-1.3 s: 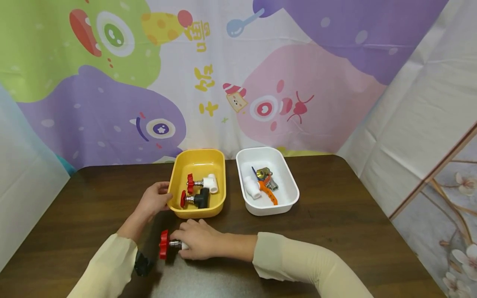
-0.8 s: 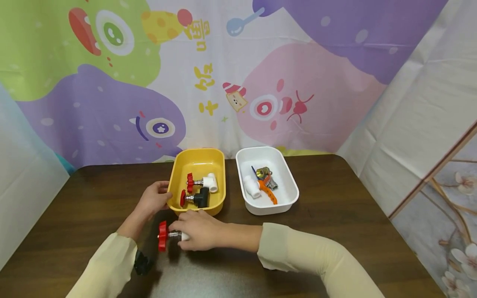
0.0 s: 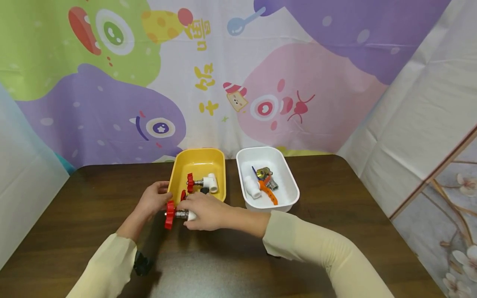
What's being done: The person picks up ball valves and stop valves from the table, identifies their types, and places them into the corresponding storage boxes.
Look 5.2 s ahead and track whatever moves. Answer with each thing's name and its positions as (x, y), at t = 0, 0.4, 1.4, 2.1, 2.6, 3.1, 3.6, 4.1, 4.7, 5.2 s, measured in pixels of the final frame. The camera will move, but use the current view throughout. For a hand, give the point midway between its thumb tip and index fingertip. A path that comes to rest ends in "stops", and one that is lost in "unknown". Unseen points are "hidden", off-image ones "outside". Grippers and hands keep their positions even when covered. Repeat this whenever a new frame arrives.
white stop valve with red handwheel: (183, 215) (189, 206) (200, 182) (202, 173) stops
right hand: (182, 214) (188, 205) (198, 183) (200, 174) (201, 170) stops

